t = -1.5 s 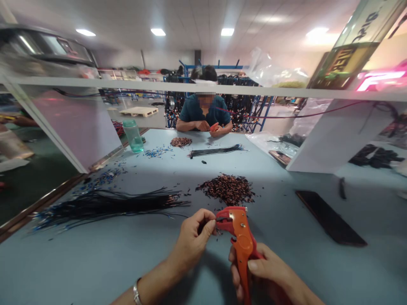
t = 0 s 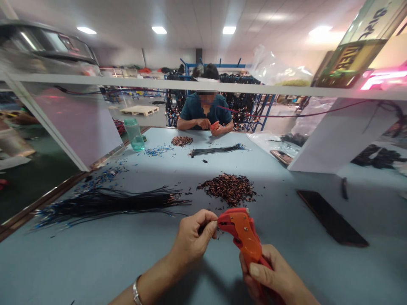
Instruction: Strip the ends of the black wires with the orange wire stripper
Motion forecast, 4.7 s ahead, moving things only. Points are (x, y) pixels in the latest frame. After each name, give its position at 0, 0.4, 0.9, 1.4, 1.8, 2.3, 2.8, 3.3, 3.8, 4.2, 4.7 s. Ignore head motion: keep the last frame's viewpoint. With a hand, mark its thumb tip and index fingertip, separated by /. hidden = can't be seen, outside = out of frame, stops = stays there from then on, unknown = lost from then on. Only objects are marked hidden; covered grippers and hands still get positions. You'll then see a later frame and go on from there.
orange wire stripper: (251, 247) (247, 244) (265, 230) (251, 248) (239, 253) (241, 249) (240, 248) (240, 247) (260, 234) (254, 231) (248, 240)
short black wire piece: (217, 221) (215, 221) (211, 213) (217, 219) hidden hidden hidden hidden (215, 223) (211, 219) (215, 214)
left hand: (218, 221)/(219, 229) (217, 220)/(217, 226) (210, 213)/(210, 221) (220, 218)/(217, 224) (231, 236)/(225, 237) (240, 241)/(235, 243) (233, 243)/(229, 248) (234, 240)/(223, 249) (217, 216)/(217, 218) (211, 211)/(212, 217) (216, 212)/(215, 220)
right hand: (248, 264)/(250, 280) (243, 258)/(247, 272) (260, 238)/(254, 248) (243, 255)/(239, 246) (240, 255)/(234, 235) (236, 253)/(233, 233) (240, 252)/(233, 237) (242, 255)/(236, 251) (246, 243)/(240, 235) (258, 243)/(240, 238) (253, 261)/(235, 251)

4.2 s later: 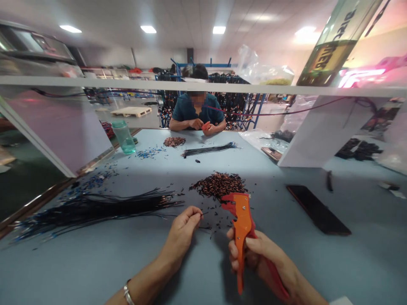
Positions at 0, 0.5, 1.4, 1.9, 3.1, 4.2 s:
orange wire stripper: (244, 229) (237, 237) (238, 243) (239, 243) (240, 245) (230, 247)
short black wire piece: (203, 219) (206, 214) (208, 219) (207, 220) (212, 223) hidden
left hand: (202, 212)/(204, 218) (207, 212)/(206, 220) (208, 217)/(209, 227) (208, 217)/(209, 226) (212, 220)/(214, 230) (221, 243)/(217, 248)
right hand: (247, 240)/(231, 236) (242, 258)/(226, 250) (235, 259)/(226, 262) (234, 261)/(235, 271) (233, 255)/(230, 249) (229, 252)/(222, 234)

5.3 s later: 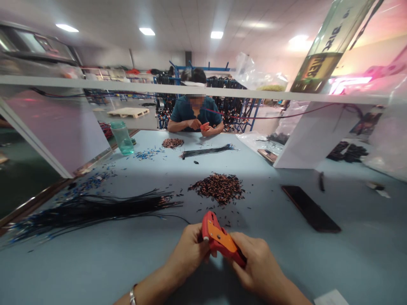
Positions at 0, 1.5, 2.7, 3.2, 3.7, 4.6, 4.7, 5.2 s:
orange wire stripper: (229, 245) (234, 238) (237, 235) (236, 235) (235, 238) (234, 240) (234, 241) (234, 244)
left hand: (227, 234)/(218, 248) (204, 212)/(205, 210) (212, 217)/(211, 217) (210, 218)/(208, 224) (206, 217)/(206, 212) (207, 222)/(210, 226) (204, 220)/(208, 222) (203, 221)/(208, 225)
right hand: (234, 255)/(228, 253) (236, 257)/(222, 254) (237, 251)/(225, 246) (238, 254)/(225, 249) (237, 258)/(223, 254) (235, 258)/(223, 254) (236, 260)/(223, 255) (234, 262)/(223, 260)

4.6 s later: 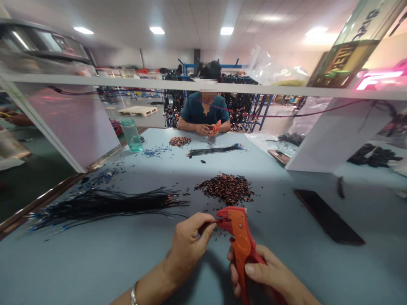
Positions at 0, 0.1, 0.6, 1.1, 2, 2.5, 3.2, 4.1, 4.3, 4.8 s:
orange wire stripper: (243, 245) (243, 246) (243, 249) (244, 250) (249, 252) (248, 243) (252, 237) (236, 252) stops
left hand: (214, 224)/(217, 227) (211, 221)/(215, 223) (211, 222)/(216, 227) (210, 224)/(215, 229) (211, 224)/(217, 228) (213, 222)/(217, 226) (214, 218)/(215, 225) (234, 238)/(224, 245) (233, 243)/(223, 246) (237, 247)/(227, 257)
right hand: (245, 265)/(231, 258) (245, 267)/(230, 260) (244, 269)/(230, 265) (241, 267)/(235, 269) (242, 273)/(252, 288) (243, 257)/(244, 273) (249, 252)/(237, 250) (237, 263)/(231, 242) (238, 262)/(231, 237) (240, 259)/(233, 248)

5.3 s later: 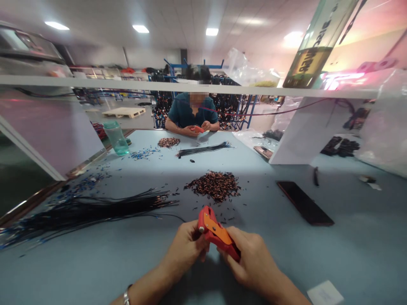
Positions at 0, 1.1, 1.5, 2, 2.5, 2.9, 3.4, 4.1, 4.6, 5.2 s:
orange wire stripper: (224, 239) (232, 234) (230, 236) (230, 237) (231, 239) (233, 240) (233, 241) (229, 240) (230, 236) (234, 232)
left hand: (219, 231)/(213, 243) (201, 215)/(202, 205) (199, 214)/(201, 205) (201, 220)/(205, 209) (200, 220)/(204, 209) (198, 225)/(208, 212) (199, 227)/(208, 218) (199, 223)/(203, 210) (199, 219)/(203, 209) (198, 214)/(200, 214)
right hand: (226, 249)/(226, 250) (236, 256)/(216, 247) (231, 258)/(216, 250) (227, 249)/(221, 255) (228, 254)/(223, 260) (231, 258)/(227, 270) (229, 258)/(231, 271) (223, 257)/(228, 268) (224, 248)/(227, 259) (232, 248)/(222, 250)

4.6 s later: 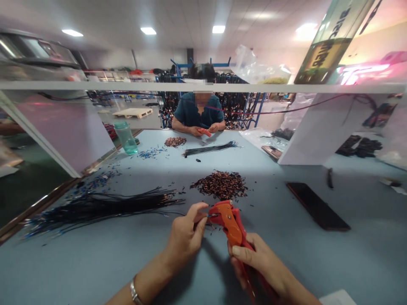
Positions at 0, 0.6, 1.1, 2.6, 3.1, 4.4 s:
orange wire stripper: (236, 236) (240, 232) (238, 230) (231, 235) (231, 234) (228, 222)
short black wire piece: (209, 215) (205, 212) (210, 214) (215, 224) (217, 227) (207, 216)
left hand: (205, 218)/(208, 208) (204, 213)/(206, 213) (210, 215)/(210, 216) (219, 222)/(218, 231) (222, 226)/(220, 235) (211, 213)/(207, 221)
right hand: (230, 248)/(233, 258) (238, 248)/(228, 250) (235, 244)/(226, 242) (223, 250)/(225, 254) (221, 247)/(220, 252) (220, 228)/(222, 233)

